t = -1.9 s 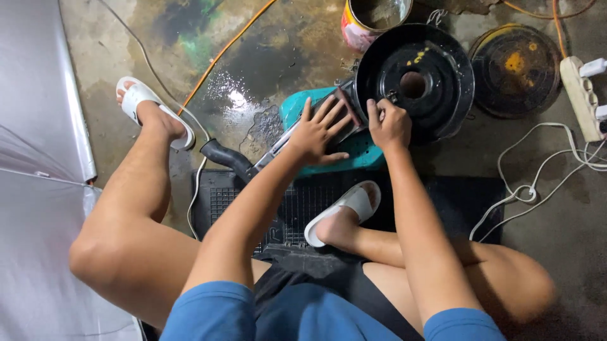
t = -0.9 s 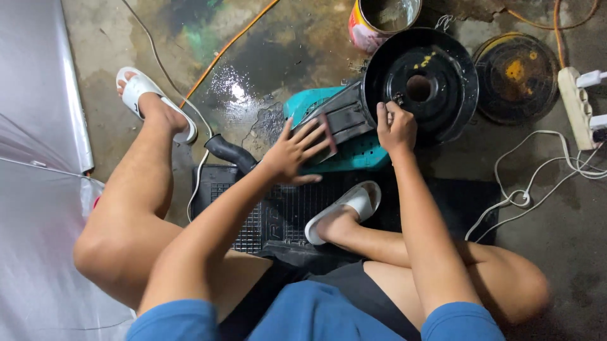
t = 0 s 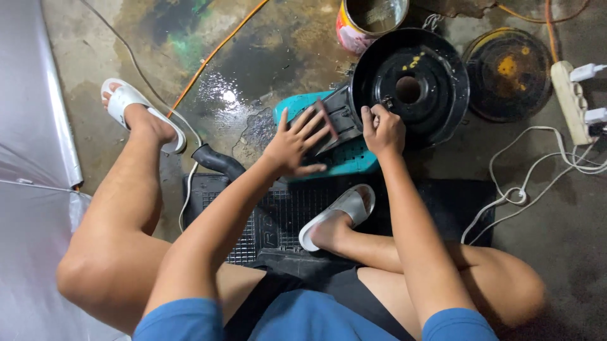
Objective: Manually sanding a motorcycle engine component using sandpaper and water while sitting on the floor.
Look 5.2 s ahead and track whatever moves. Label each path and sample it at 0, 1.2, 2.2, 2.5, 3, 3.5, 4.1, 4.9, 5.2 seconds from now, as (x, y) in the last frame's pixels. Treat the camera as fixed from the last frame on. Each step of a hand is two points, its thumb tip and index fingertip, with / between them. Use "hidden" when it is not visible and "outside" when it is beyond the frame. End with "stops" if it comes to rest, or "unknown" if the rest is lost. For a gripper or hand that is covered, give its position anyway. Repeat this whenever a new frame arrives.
reddish-brown sandpaper: (325, 123) (308, 136) (292, 146) (313, 127) (315, 151) (337, 128) (358, 129) (328, 146) (336, 142)
black air filter housing with intake snout: (373, 103) (373, 101) (378, 106) (375, 106) (376, 105) (363, 109) (381, 123) (370, 109) (371, 109)
left hand: (323, 170)/(330, 128) (316, 183)/(312, 136) (318, 188)/(296, 145) (337, 168)/(320, 122) (308, 194)/(319, 152) (333, 169)/(340, 124) (349, 155)/(356, 117) (320, 188)/(332, 148) (329, 182)/(340, 144)
right hand: (365, 108)/(369, 119) (360, 107)/(369, 120) (365, 103)/(375, 117) (360, 105)/(371, 118) (361, 112)/(379, 126) (362, 140)/(380, 131) (367, 113)/(376, 124) (361, 124)/(378, 142) (366, 123)/(379, 141)

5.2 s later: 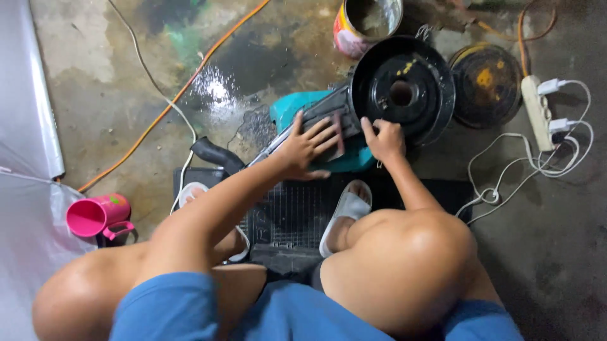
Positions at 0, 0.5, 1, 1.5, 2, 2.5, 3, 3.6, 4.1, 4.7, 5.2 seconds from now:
reddish-brown sandpaper: (334, 136) (332, 128) (329, 120) (334, 115) (336, 113) (335, 109) (339, 107) (327, 119) (344, 104) (338, 103) (284, 140)
left hand: (326, 176)/(338, 138) (328, 167)/(335, 127) (327, 162)/(333, 120) (331, 158)/(338, 116) (333, 156)/(339, 113) (332, 155)/(339, 111) (337, 152)/(342, 108) (326, 166)/(331, 122) (344, 148)/(345, 104) (338, 150)/(341, 103) (274, 174)/(289, 142)

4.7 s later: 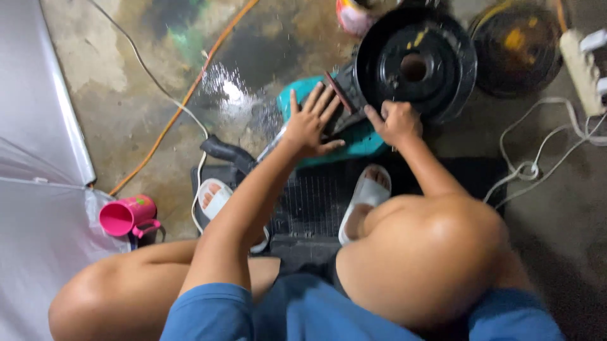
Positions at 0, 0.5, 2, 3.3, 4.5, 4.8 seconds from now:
reddish-brown sandpaper: (338, 97) (285, 140) (300, 68) (327, 95) (324, 128) (310, 125)
black air filter housing with intake snout: (377, 83) (374, 84) (355, 144) (355, 144) (389, 100) (392, 92)
left hand: (342, 146)/(340, 96) (279, 175)/(290, 141) (260, 66)/(276, 59) (287, 99)/(295, 92) (303, 176)/(300, 117) (289, 183)/(291, 147)
right hand: (366, 110)/(390, 125) (367, 104)/(388, 122) (325, 85)/(317, 69) (349, 87)/(336, 81) (305, 166)/(307, 133) (288, 173)/(296, 129)

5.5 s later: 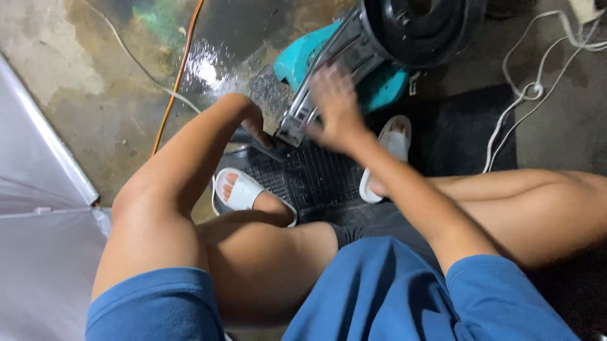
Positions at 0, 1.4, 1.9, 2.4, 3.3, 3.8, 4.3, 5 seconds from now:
reddish-brown sandpaper: (327, 72) (327, 76) (341, 66) (301, 98) (313, 81) (338, 50) (329, 55) (337, 54)
black air filter housing with intake snout: (383, 35) (372, 48) (374, 44) (372, 44) (378, 45) (372, 46) (373, 41) (368, 44)
left hand: (266, 150)/(252, 133) (279, 140)/(277, 122) (304, 153)/(282, 122) (297, 157)/(284, 132) (304, 158)/(285, 134) (304, 152)/(285, 132) stops
right hand: (304, 125)/(310, 78) (310, 113)/(304, 81) (312, 98)/(321, 62) (287, 148)/(283, 106) (297, 137)/(298, 88) (302, 87)/(320, 46) (299, 96)/(310, 55) (311, 87)/(318, 52)

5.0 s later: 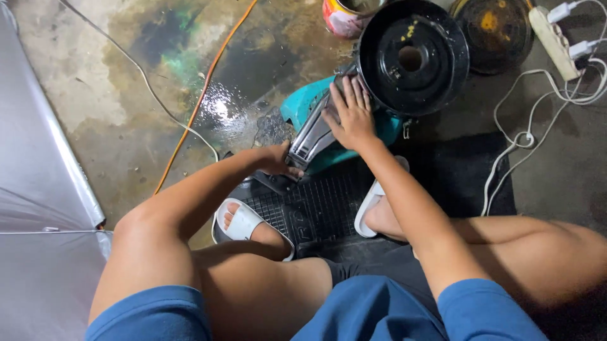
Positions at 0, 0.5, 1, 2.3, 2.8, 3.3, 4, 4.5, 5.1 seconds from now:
reddish-brown sandpaper: (349, 88) (334, 96) (319, 128) (315, 125) (329, 101) (349, 86) (318, 105) (346, 83) (313, 118)
right hand: (323, 115)/(332, 84) (311, 137)/(317, 98) (298, 176)/(298, 134) (305, 172)/(300, 132) (307, 147)/(311, 103) (322, 117)/(334, 81) (303, 150)/(302, 111) (321, 113)/(331, 83) (295, 168)/(295, 125)

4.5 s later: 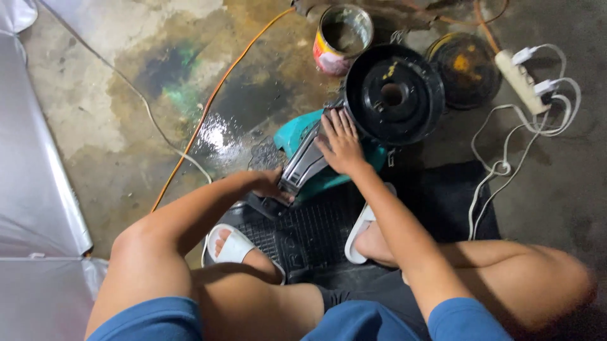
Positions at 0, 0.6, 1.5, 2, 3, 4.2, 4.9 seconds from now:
reddish-brown sandpaper: (337, 117) (307, 149) (325, 124) (333, 115) (324, 127) (322, 137) (297, 161)
left hand: (299, 203)/(283, 177) (294, 204)/(282, 179) (295, 202)/(280, 179) (298, 198)/(282, 178) (296, 201)/(281, 180) (292, 196)/(274, 162) (291, 191)/(271, 167)
right hand: (315, 143)/(323, 117) (291, 195)/(290, 155) (303, 160)/(309, 123) (303, 148)/(318, 116) (289, 157)/(310, 123) (311, 166)/(307, 141) (298, 185)/(285, 170)

